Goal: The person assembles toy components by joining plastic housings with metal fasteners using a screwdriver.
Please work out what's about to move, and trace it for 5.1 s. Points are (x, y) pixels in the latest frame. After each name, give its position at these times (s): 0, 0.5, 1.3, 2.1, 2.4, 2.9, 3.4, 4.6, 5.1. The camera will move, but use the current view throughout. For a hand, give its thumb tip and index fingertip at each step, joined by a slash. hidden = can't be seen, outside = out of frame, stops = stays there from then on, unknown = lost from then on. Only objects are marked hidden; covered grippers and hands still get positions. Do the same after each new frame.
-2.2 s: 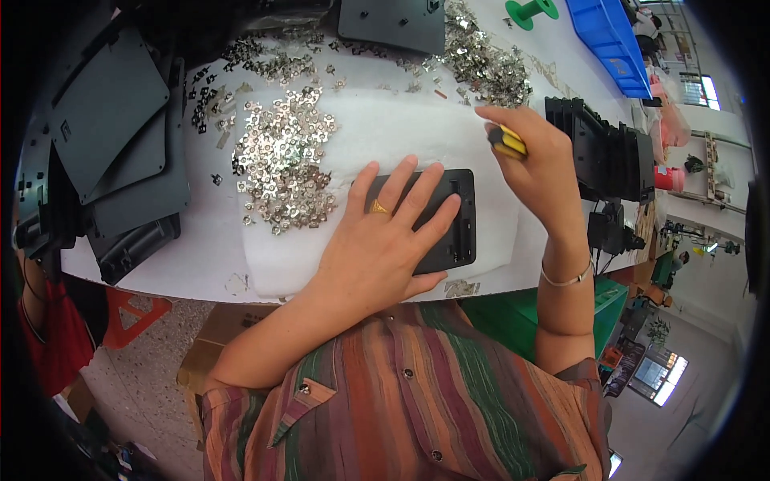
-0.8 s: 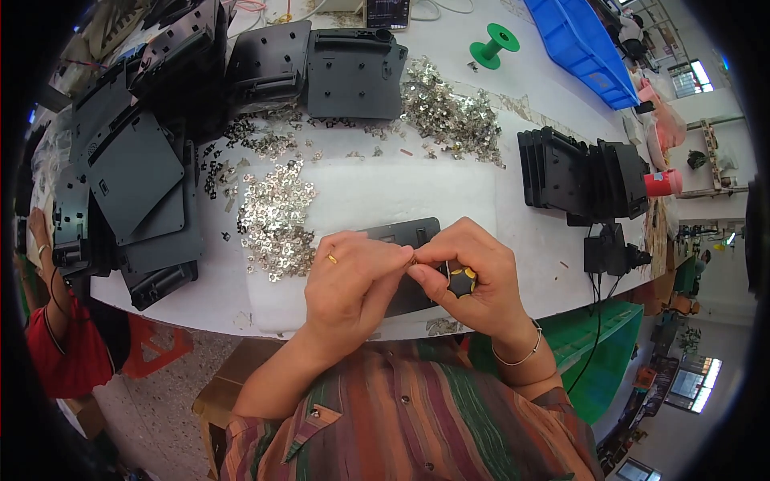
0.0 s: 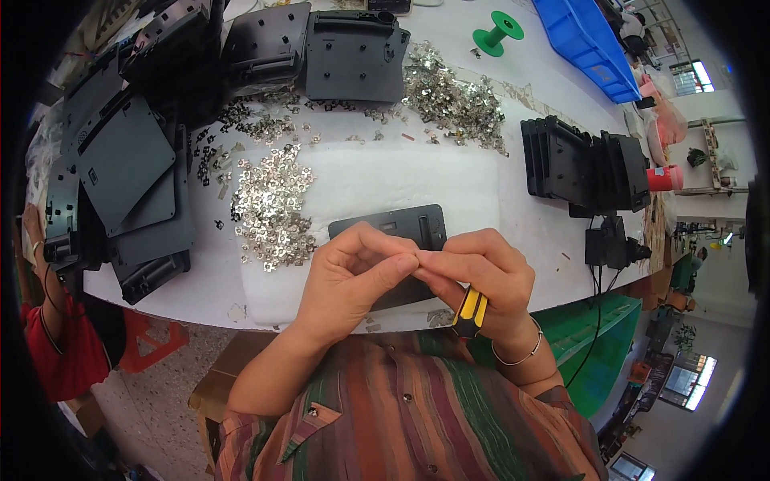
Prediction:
yellow and black screwdriver: (473, 308) (484, 295) (473, 267) (465, 297) (456, 294) (577, 251) (570, 278) (560, 274) (531, 287)
black plastic housing: (392, 238) (392, 238) (407, 253) (403, 252) (395, 242) (395, 250) (386, 249) (399, 247) (396, 245)
small metal fastener: (417, 257) (422, 271) (442, 259) hidden hidden hidden hidden hidden hidden
left hand: (401, 257)/(406, 248) (404, 273)/(409, 262) (403, 301)/(411, 233) (402, 297)/(411, 231) (419, 291)/(424, 229) (406, 334)/(441, 270) (391, 365)/(438, 320) (420, 301)/(423, 251) (426, 297)/(413, 243)
right hand: (418, 270)/(422, 252) (419, 284)/(424, 261) (451, 265)/(451, 249) (454, 271)/(438, 249) (449, 267)/(436, 246) (530, 242)/(516, 238) (548, 267)/(508, 280) (546, 255)/(507, 267) (478, 266)/(480, 285)

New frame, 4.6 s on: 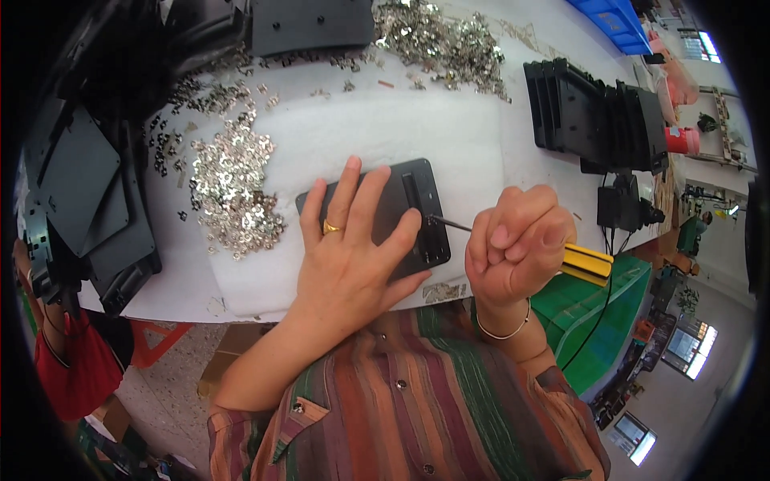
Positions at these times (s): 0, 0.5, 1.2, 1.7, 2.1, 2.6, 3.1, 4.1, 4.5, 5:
yellow and black screwdriver: (579, 261) (543, 273) (562, 295) (539, 280) (554, 239) (540, 231) (583, 237) (524, 276) (584, 304) (532, 197)
black plastic housing: (385, 216) (381, 214) (384, 214) (381, 216) (383, 218) (386, 218) (384, 208) (383, 206) (386, 208) (402, 220)
left hand: (414, 275)/(412, 221) (421, 271)/(400, 212) (415, 270)/(401, 208) (409, 266)/(400, 211) (416, 268)/(407, 204) (415, 268)/(409, 208) (413, 261)/(404, 204) (402, 254)/(405, 197) (405, 250)/(399, 182) (421, 305)/(355, 153)
right hand: (564, 237)/(514, 246) (477, 249)/(480, 266) (522, 262)/(503, 276) (487, 230)/(475, 252) (506, 190)/(479, 218) (484, 179)/(458, 208) (546, 194)/(518, 224) (477, 233)/(466, 249) (554, 251)/(536, 270) (492, 153)/(487, 194)

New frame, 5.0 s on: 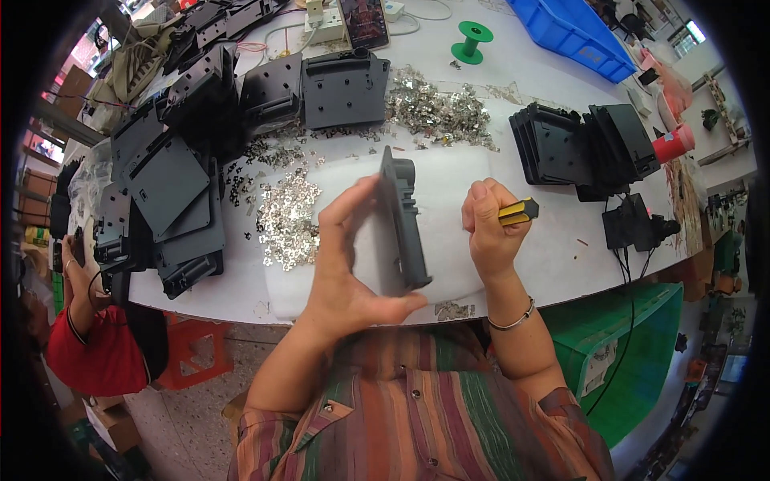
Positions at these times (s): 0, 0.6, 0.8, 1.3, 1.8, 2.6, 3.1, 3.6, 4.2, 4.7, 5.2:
yellow and black screwdriver: (513, 214) (529, 218) (552, 223) (450, 232) (451, 215) (466, 204) (405, 219) (419, 207) (417, 217) (448, 212) (440, 200)
black plastic housing: (401, 226) (420, 252) (421, 250) (422, 245) (419, 241) (423, 239) (411, 239) (410, 237) (403, 233) (421, 241) (422, 243)
left hand: (422, 300)/(368, 182) (386, 306)/(386, 285) (402, 299)/(401, 283) (442, 297)/(437, 260) (442, 295)/(436, 258) (444, 296)/(438, 259) (443, 294)/(434, 256) (439, 292)/(434, 259) (438, 293)/(433, 267) (439, 307)/(435, 274) (427, 303)/(430, 279)
right hand: (472, 184)/(477, 219) (490, 187)/(490, 216) (522, 190)/(513, 218) (446, 243)/(453, 217) (448, 226)/(454, 203) (464, 216)/(467, 187) (427, 241)/(409, 200) (429, 221)/(421, 187) (420, 237)/(418, 201) (443, 230)/(442, 199) (429, 215)/(426, 197)

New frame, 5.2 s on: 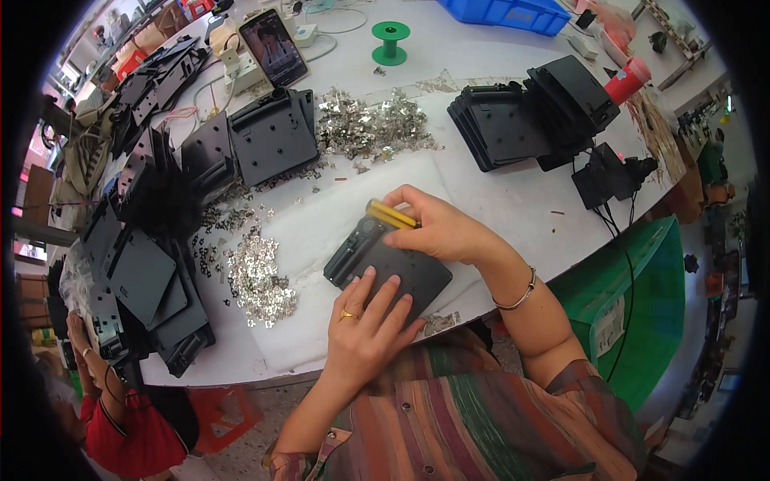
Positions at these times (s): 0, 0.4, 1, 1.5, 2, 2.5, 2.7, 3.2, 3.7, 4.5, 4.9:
yellow and black screwdriver: (397, 218) (477, 178) (581, 139) (559, 151) (555, 148) (559, 148) (573, 152) (540, 159) (446, 202) (445, 231) (446, 306)
black plastic housing: (389, 267) (417, 233) (504, 110) (509, 118) (504, 111) stops
black plastic housing: (273, 137) (273, 137) (273, 137) (273, 137) (273, 137) (273, 137) (273, 137) (281, 130) (329, 174) (388, 264) (394, 241)
left hand: (412, 320)/(407, 299) (382, 290)/(355, 249) (466, 122)/(504, 111) (465, 127)/(501, 115) (488, 147)/(473, 116) (485, 170)/(469, 124) (385, 171)/(389, 114) (296, 171)/(285, 81) (378, 231)/(311, 105) (441, 305)/(339, 238) (425, 313)/(336, 275)
right hand: (389, 236)/(383, 218) (437, 207)/(430, 172) (561, 137)/(558, 120) (541, 146)/(547, 137) (538, 142)/(548, 135) (543, 143)/(559, 133) (555, 141)/(565, 130) (526, 154)/(529, 136) (413, 222)/(413, 160) (429, 252)/(413, 233) (455, 278)/(429, 255)

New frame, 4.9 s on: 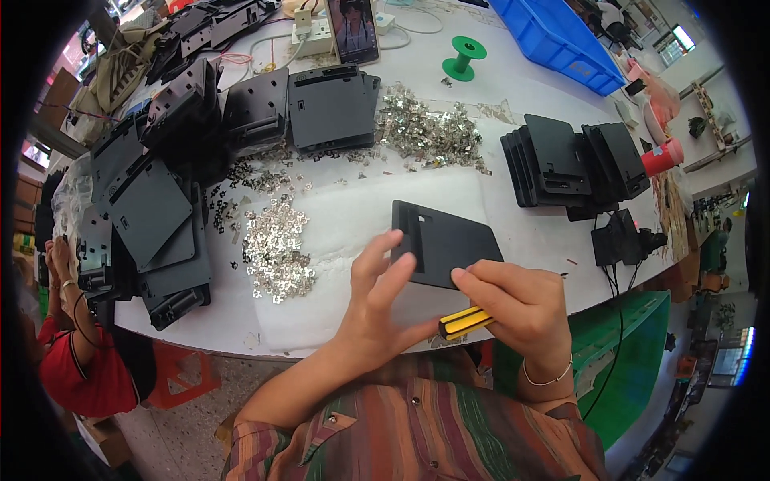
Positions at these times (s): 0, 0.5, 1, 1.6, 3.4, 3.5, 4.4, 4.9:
yellow and black screwdriver: (470, 320) (474, 207) (438, 143) (464, 306) (420, 236) (420, 236) (413, 226) (403, 235)
black plastic housing: (448, 247) (440, 267) (438, 271) (426, 264) (434, 276) stops
left hand: (442, 323)/(388, 264) (417, 323)/(422, 297) (422, 324)/(416, 303) (420, 340)/(427, 289) (424, 325)/(408, 283) stops
right hand: (482, 295)/(469, 268) (464, 218)/(461, 196) (422, 157)/(432, 154) (447, 306)/(426, 311) (416, 250)/(404, 231) (417, 251)/(403, 231) (410, 242)/(400, 235) (405, 245)/(403, 231)

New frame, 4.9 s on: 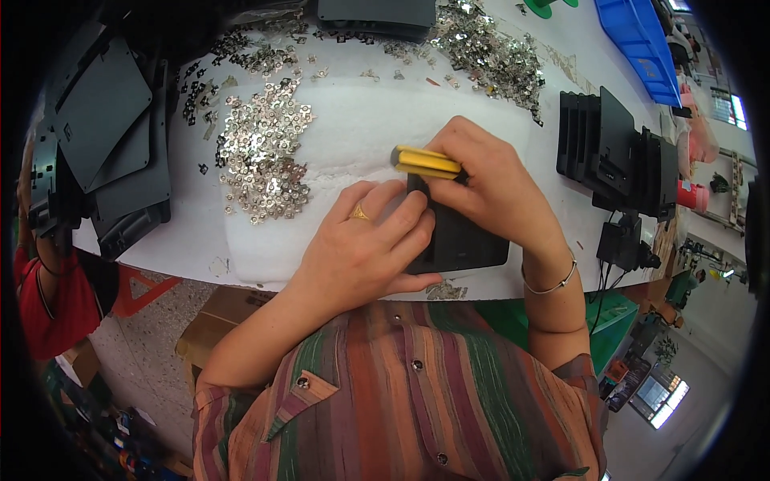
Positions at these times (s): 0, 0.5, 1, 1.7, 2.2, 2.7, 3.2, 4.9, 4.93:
yellow and black screwdriver: (431, 164) (429, 162) (467, 227) (599, 143) (578, 138) (581, 168) (596, 201) (576, 236) (572, 240)
left hand: (427, 271)/(426, 219) (428, 270)/(426, 217) (432, 276)/(421, 222) (441, 271)/(435, 205) (437, 274)/(433, 200) (433, 275)/(429, 195) (435, 273)/(427, 197) stops
right hand: (431, 178)/(432, 159) (443, 178)/(437, 153) (459, 214)/(433, 179) (577, 183)/(558, 134) (564, 152)/(574, 97) (540, 197)/(547, 107) (564, 182)/(532, 198) (546, 208)/(516, 233) (544, 207)/(515, 232)

